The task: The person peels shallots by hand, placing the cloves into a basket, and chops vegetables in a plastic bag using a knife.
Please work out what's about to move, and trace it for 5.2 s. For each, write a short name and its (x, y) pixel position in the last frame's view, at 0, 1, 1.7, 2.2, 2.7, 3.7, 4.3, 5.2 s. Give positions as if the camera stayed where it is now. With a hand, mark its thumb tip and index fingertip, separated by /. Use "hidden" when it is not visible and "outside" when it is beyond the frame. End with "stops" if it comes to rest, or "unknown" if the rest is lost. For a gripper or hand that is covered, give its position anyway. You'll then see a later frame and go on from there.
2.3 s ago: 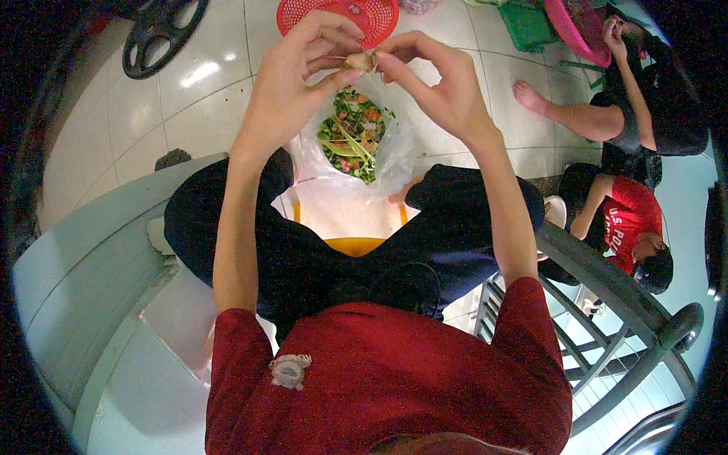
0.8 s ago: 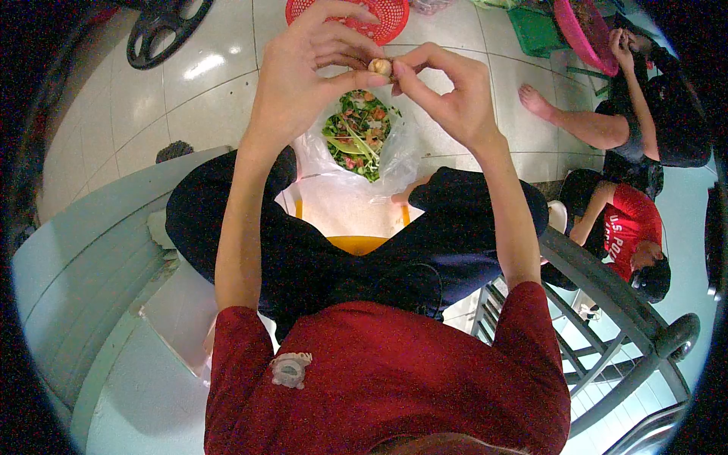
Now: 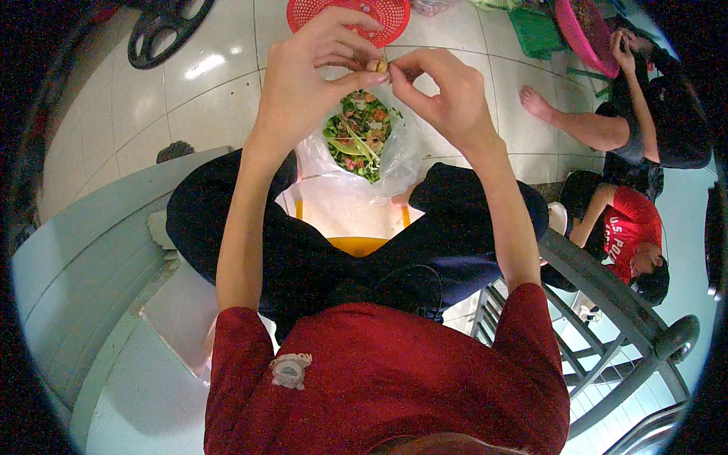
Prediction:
small pale shallot: (378, 67) (372, 43) (362, 31) (378, 42) (381, 46) (376, 45) (379, 48) (383, 41)
left hand: (387, 78)/(378, 28) (365, 44)/(375, 29) (364, 49)/(359, 25) (376, 60)/(371, 35) (371, 60)/(373, 41) (370, 58)/(374, 40) (369, 59)/(374, 44) (387, 60)/(374, 40)
right hand: (391, 82)/(395, 66) (365, 103)/(373, 101) (384, 51)/(385, 38) (384, 56)/(392, 35) (392, 51)/(393, 39) (386, 59)/(389, 49) (393, 58)/(392, 51) (397, 51)/(395, 46)

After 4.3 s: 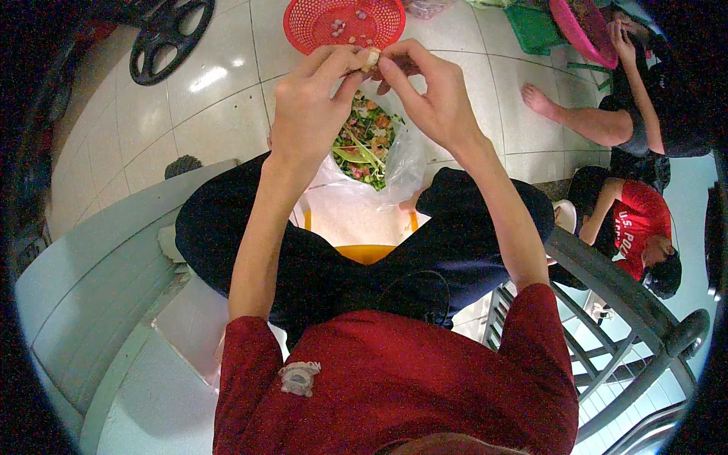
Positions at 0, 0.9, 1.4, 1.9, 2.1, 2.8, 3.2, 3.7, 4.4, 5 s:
left hand: (360, 71)/(363, 55) (377, 70)/(364, 51) (379, 68)/(368, 59) (378, 71)/(366, 64) (376, 70)/(367, 64) (377, 69)/(369, 65) (369, 64)/(354, 53) (372, 60)/(360, 46) (362, 54)/(368, 47) (358, 53)/(373, 49)
right hand: (384, 67)/(383, 60) (387, 61)/(385, 55) (391, 62)/(396, 55) (388, 64)/(388, 53) (389, 64)/(388, 56) (391, 68)/(387, 56) (384, 66)/(383, 52) (390, 69)/(392, 57) (397, 56)/(397, 49) (392, 66)/(394, 54)

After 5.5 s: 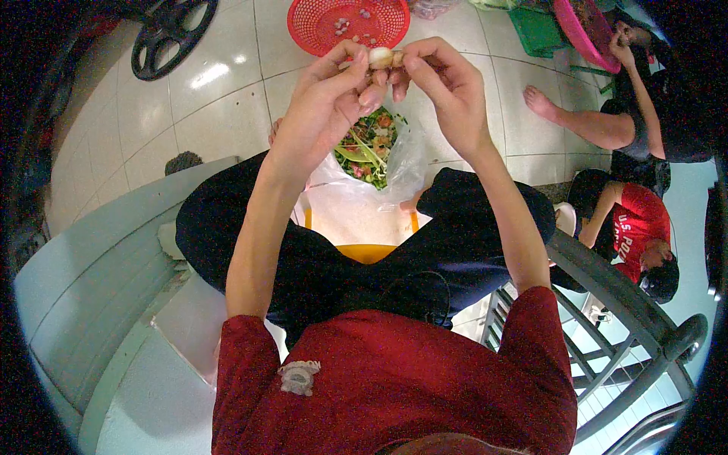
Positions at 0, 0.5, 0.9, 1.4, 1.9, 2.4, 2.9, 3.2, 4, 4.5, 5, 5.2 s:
small pale shallot: (381, 57) (379, 58) (358, 44) hidden hidden hidden hidden hidden (324, 24) (358, 33) (370, 43) (373, 44)
left hand: (360, 58)/(373, 58) (362, 62)/(374, 71) (352, 50)/(364, 54) (300, 35)/(313, 36) (291, 31)/(307, 32) (295, 34)/(310, 37) (296, 33)/(317, 33) (298, 34)/(320, 36) (306, 27)/(321, 20) (353, 41)/(355, 25) (371, 50)/(369, 38) (374, 54)/(372, 40)
right hand: (405, 62)/(395, 62) (418, 60)/(396, 62) (411, 52)/(394, 58) (387, 131)/(394, 127) (370, 124)/(381, 122) (361, 129)/(371, 125) (370, 128)/(372, 121) (363, 129)/(374, 123) (359, 128)/(360, 114) (385, 55)/(386, 35) (393, 60)/(391, 48) (396, 57)/(394, 45)

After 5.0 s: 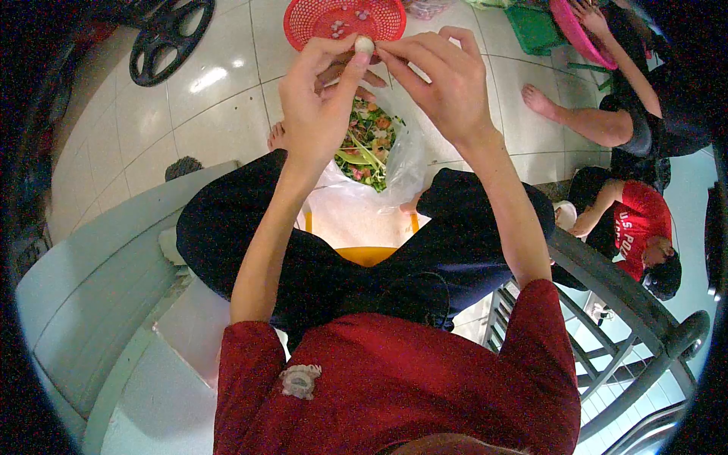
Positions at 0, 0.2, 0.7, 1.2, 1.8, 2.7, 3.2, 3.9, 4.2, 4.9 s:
left hand: (365, 54)/(363, 42) (368, 58)/(366, 44) (361, 53)/(365, 39) (375, 58)/(377, 38) (376, 59)/(377, 49) (374, 65)/(364, 58) (377, 66)/(373, 59) (377, 66)/(366, 58) (367, 58)/(364, 51) (372, 60)/(374, 54)
right hand: (388, 64)/(385, 51) (391, 61)/(388, 48) (394, 53)/(396, 38) (391, 51)/(396, 42) (392, 60)/(397, 46) (386, 67)/(389, 57) (392, 70)/(392, 60) (393, 66)/(394, 54) (394, 58)/(395, 49) (397, 57)/(402, 46)

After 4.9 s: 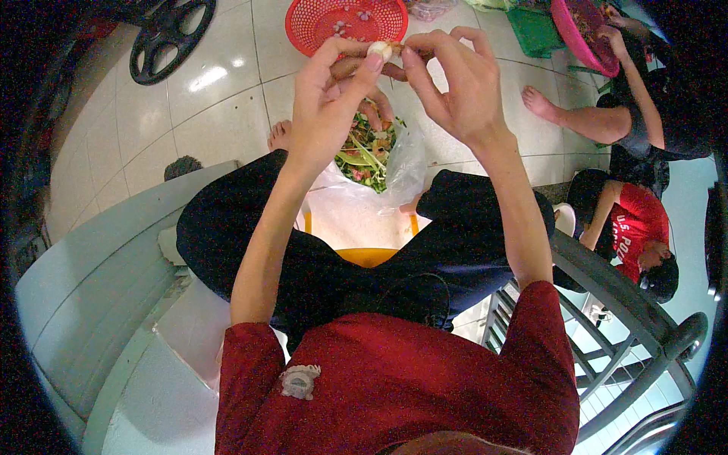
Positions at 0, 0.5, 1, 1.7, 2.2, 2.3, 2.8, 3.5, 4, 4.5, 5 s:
small pale shallot: (380, 52) (391, 59) (376, 52) (333, 45) (240, 56) (248, 53) (329, 39) hidden hidden hidden hidden
left hand: (379, 62)/(381, 56) (390, 67)/(394, 57) (361, 53)/(390, 57) (309, 41)/(354, 60) (237, 55)/(249, 51) (243, 54)/(252, 50) (335, 38)/(311, 43) (255, 40)/(259, 41) (144, 84)/(153, 77) (156, 85)/(163, 80) (159, 91)/(163, 88)
right hand: (403, 59)/(408, 49) (400, 65)/(405, 53) (411, 52)/(407, 58) (373, 117)/(370, 112) (368, 128)/(368, 121) (373, 131)/(373, 127) (379, 148)/(379, 140) (394, 109)/(391, 102) (369, 122)/(369, 112) (374, 119)/(376, 115) (369, 131)/(373, 123)

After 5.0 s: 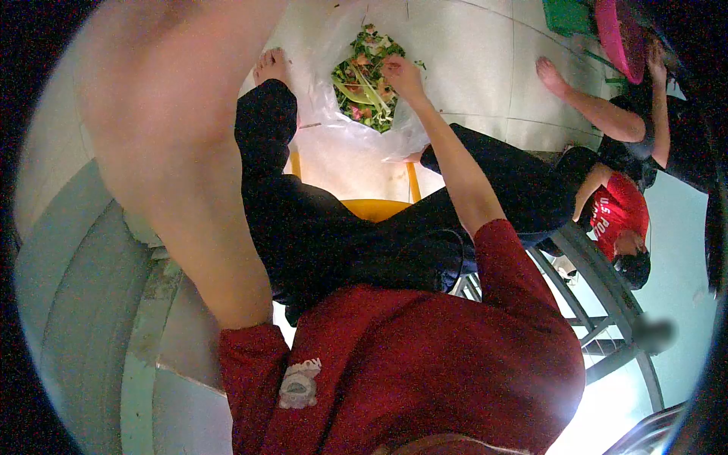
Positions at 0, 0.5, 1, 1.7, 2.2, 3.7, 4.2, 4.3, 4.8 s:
orange-skinned shallot: hidden (365, 65) (383, 70) (498, 131) (553, 54) (571, 26) (559, 20) (562, 22) (545, 28)
right hand: (382, 69)/(386, 60) (359, 64)/(367, 55) (378, 74)/(386, 51) (483, 142)/(512, 121) (532, 76)/(560, 65) (558, 48)/(592, 34) (557, 39)/(569, 31) (560, 42)/(575, 35) (542, 44)/(559, 35)

